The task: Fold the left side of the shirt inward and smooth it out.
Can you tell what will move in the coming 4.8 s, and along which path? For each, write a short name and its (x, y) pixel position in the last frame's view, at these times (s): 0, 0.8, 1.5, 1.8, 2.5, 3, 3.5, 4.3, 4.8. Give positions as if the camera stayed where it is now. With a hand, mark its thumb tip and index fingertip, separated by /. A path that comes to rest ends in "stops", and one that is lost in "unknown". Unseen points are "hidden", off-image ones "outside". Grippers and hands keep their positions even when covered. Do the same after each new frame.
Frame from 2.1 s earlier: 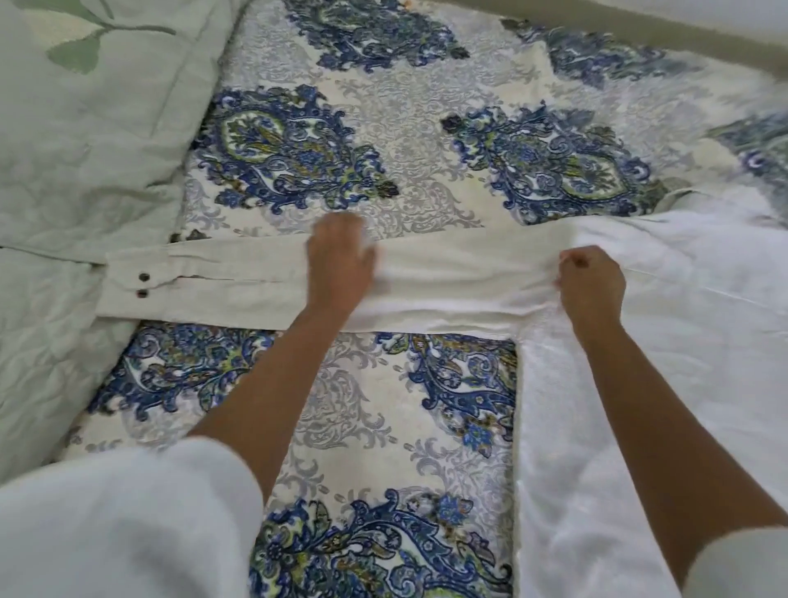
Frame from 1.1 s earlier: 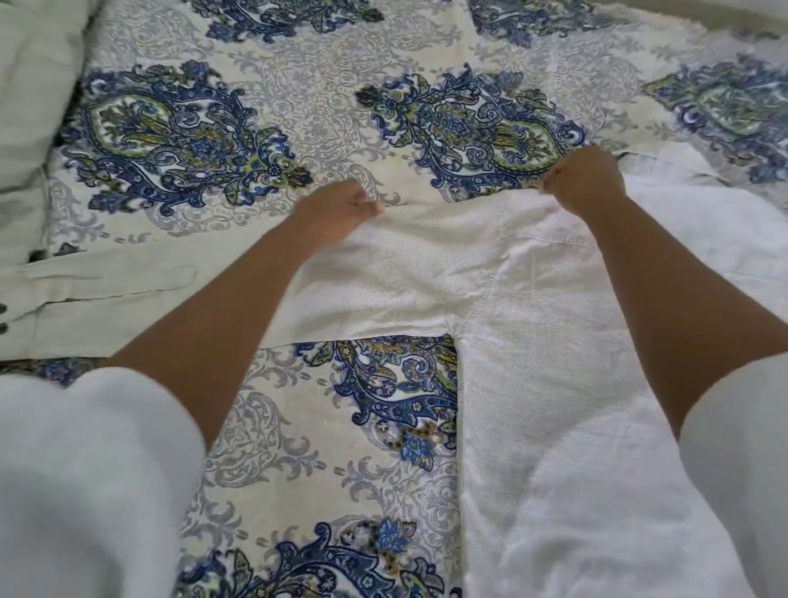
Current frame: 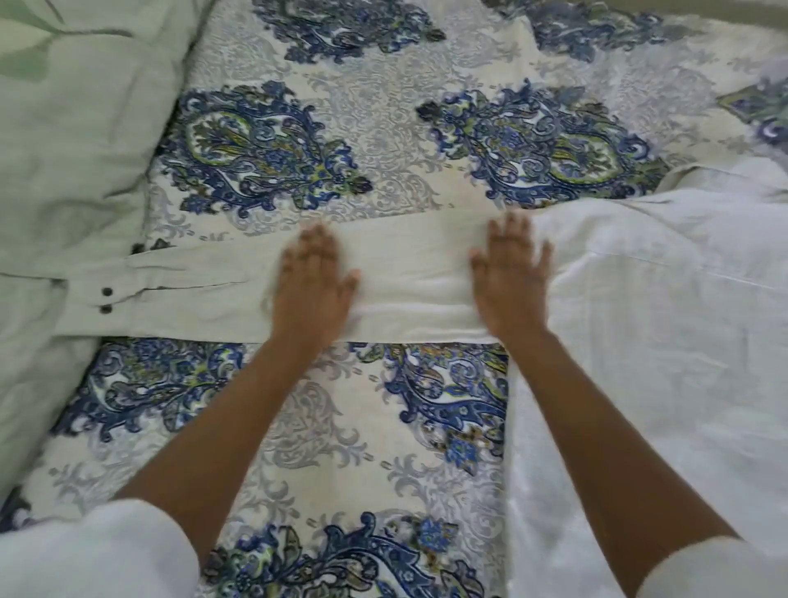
white long-sleeved shirt: (689, 407) (650, 372) (695, 404) (643, 380) (750, 453) (750, 453) (750, 453) (750, 453) (758, 515)
left hand: (354, 270)/(328, 227) (279, 348)/(287, 312) (354, 330)/(366, 312) (312, 309)/(315, 263) (135, 298)/(119, 253) (344, 307)/(333, 265) (534, 294)/(532, 250) (566, 570)/(553, 500) outside
right hand: (476, 248)/(497, 215) (345, 243)/(349, 204) (385, 326)/(397, 341) (430, 264)/(454, 230) (300, 284)/(306, 245) (513, 266)/(526, 235) (666, 317)/(702, 290) (695, 593)/(715, 545) outside/(652, 587)

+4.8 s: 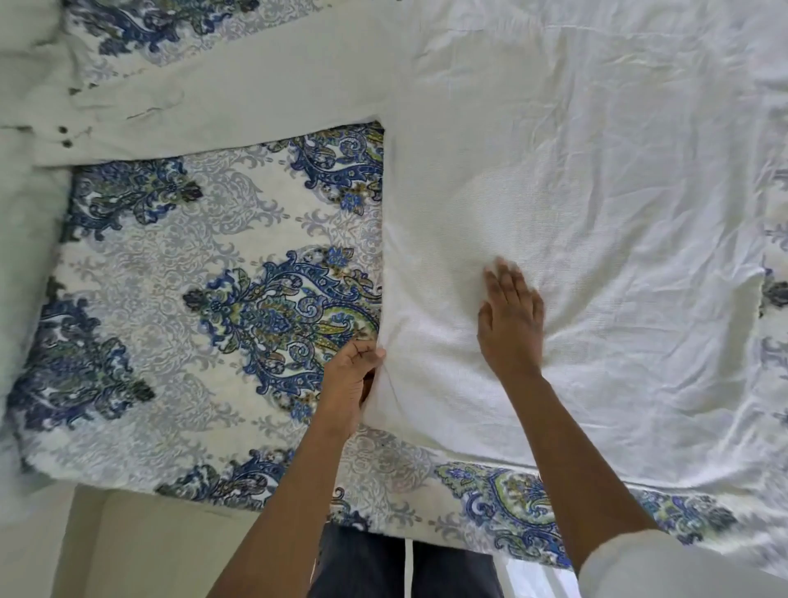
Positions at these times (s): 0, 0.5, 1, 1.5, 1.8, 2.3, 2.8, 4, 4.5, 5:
white long-sleeved shirt: (573, 216) (572, 213) (574, 212) (566, 230) (559, 245) (554, 246) (557, 246) (568, 230) (569, 234) (558, 221)
left hand: (385, 351)/(383, 348) (377, 341)/(369, 344) (369, 371)/(367, 373) (376, 403)/(384, 400) (376, 413)/(381, 406) (373, 412)/(380, 411) (370, 418)/(381, 424) (599, 467)/(626, 431) (418, 268)/(417, 231) (168, 86)/(165, 87)
right hand: (486, 304)/(489, 267) (485, 307)/(486, 272) (466, 341)/(464, 310) (460, 442)/(444, 444) (417, 467)/(413, 459) (528, 453)/(527, 445) (541, 468)/(543, 464) (763, 486)/(771, 476) (528, 316)/(529, 293) (448, 241)/(467, 197)

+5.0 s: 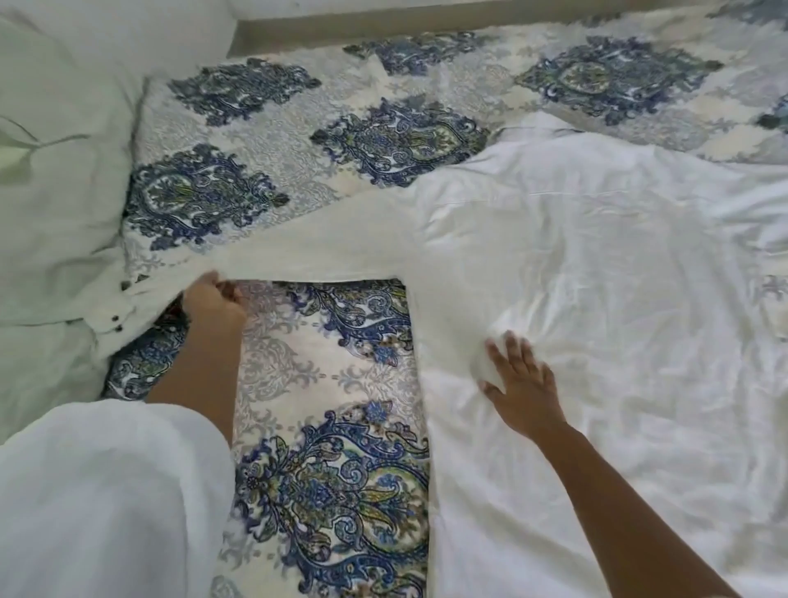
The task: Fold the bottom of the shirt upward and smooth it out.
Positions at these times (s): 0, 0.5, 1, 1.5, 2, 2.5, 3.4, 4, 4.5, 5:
white long-sleeved shirt: (591, 358) (600, 322) (585, 317) (585, 326) (590, 326) (576, 326) (620, 318) (628, 336) (635, 333) (639, 338)
left hand: (215, 277)/(215, 280) (514, 309)/(525, 284) (425, 282)/(383, 257) (476, 284)/(473, 260) (442, 211)/(456, 187) (421, 176)/(434, 167) (450, 217)/(453, 211) (501, 232)/(507, 235) (502, 378)/(509, 345) outside
right hand: (482, 381)/(491, 336) (520, 275)/(542, 260) (676, 196)/(665, 185) (626, 236)/(628, 239) (573, 259)/(574, 282) (541, 184)/(532, 183) (525, 266)/(517, 272) (497, 305)/(500, 309) (546, 490)/(541, 489) (563, 584)/(555, 570)

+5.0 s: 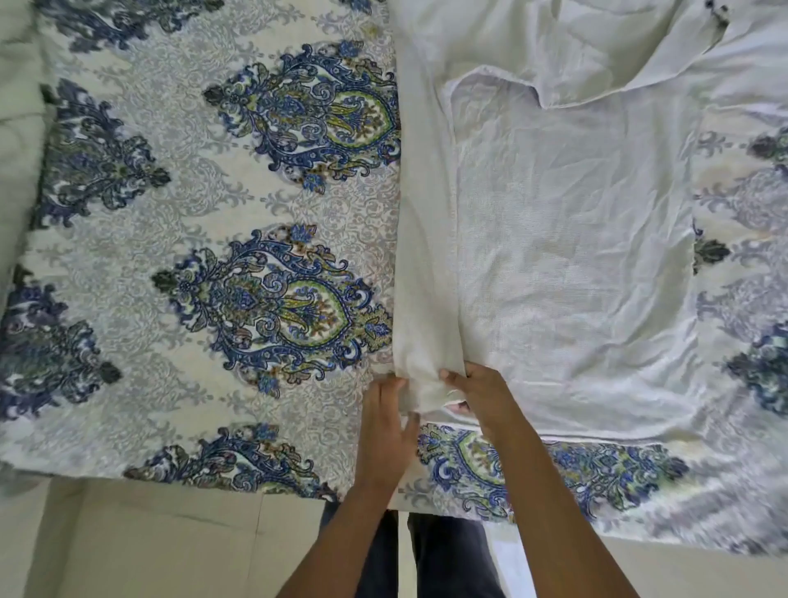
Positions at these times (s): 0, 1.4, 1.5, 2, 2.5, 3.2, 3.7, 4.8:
white long-sleeved shirt: (554, 173) (542, 169) (547, 169) (545, 163) (554, 172) (556, 177) (553, 187) (561, 220)
left hand: (418, 409)/(407, 379) (400, 203)/(406, 195) (398, 202)/(407, 198) (417, 218)/(419, 207) (418, 359)/(417, 349) (410, 395)/(410, 372) (400, 401)/(393, 377) (394, 410)/(399, 401)
right hand: (438, 372)/(436, 366) (465, 143)/(462, 153) (472, 143)/(467, 155) (453, 162)/(455, 164) (441, 351)/(440, 346) (452, 393)/(448, 396) (444, 404)/(443, 400) (499, 425)/(494, 423)

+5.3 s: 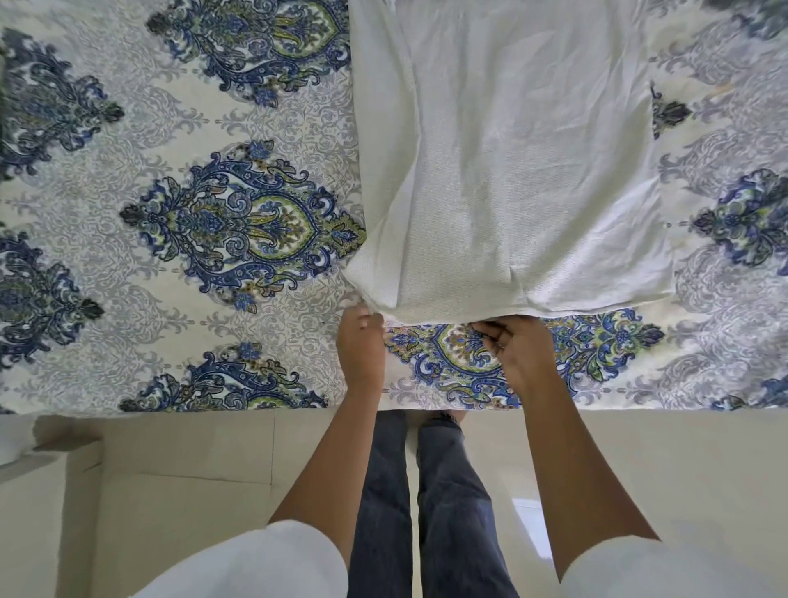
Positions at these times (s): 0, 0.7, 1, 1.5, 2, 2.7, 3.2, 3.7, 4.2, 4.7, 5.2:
white long-sleeved shirt: (505, 86) (499, 74) (491, 80) (485, 76) (494, 73) (512, 76) (518, 86) (527, 83) (525, 78) (515, 67) (506, 75)
left hand: (376, 317)/(378, 315) (308, 285)/(303, 283) (318, 282)/(316, 280) (346, 268)/(334, 264) (443, 304)/(429, 267) (422, 322)/(437, 296) (449, 341)/(454, 329) (507, 297)/(496, 290) (513, 226)/(512, 201) (495, 205)/(493, 168) (479, 158)/(492, 117)
right hand: (495, 314)/(489, 302) (500, 317)/(494, 316) (495, 323)/(496, 319) (501, 310)/(493, 332) (445, 251)/(447, 243) (551, 312)/(541, 313) (634, 291)/(639, 302) (682, 282)/(686, 287) (688, 222)/(700, 216) (636, 130)/(657, 107) (605, 84)/(620, 48)

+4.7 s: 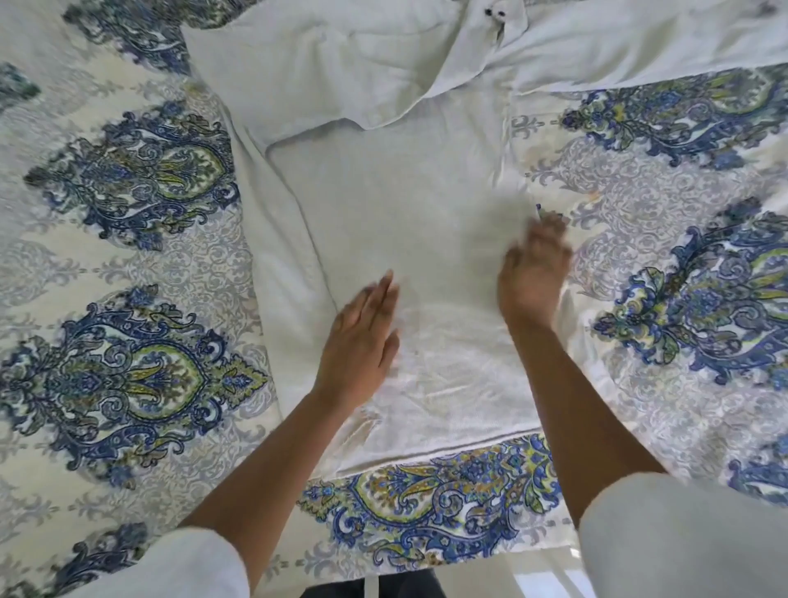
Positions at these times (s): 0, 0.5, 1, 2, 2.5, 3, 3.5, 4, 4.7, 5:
white long-sleeved shirt: (388, 203) (385, 207) (385, 207) (382, 203) (401, 199) (402, 193) (386, 180) (385, 192) (387, 199) (381, 197)
left hand: (396, 332)/(391, 291) (378, 280)/(385, 239) (449, 395)/(438, 348) (253, 317)/(261, 330) (262, 115)/(261, 106) (255, 143)/(277, 119) (295, 362)/(290, 349) (303, 441)/(301, 424) (290, 492)/(297, 472) (295, 458)/(302, 442)
right hand: (522, 245)/(538, 219) (485, 203)/(493, 170) (523, 356)/(532, 324) (329, 308)/(340, 317) (290, 213)/(303, 213) (321, 263)/(326, 268) (325, 371)/(332, 366) (336, 442)/(352, 434) (356, 422)/(361, 412) (358, 396)/(365, 394)

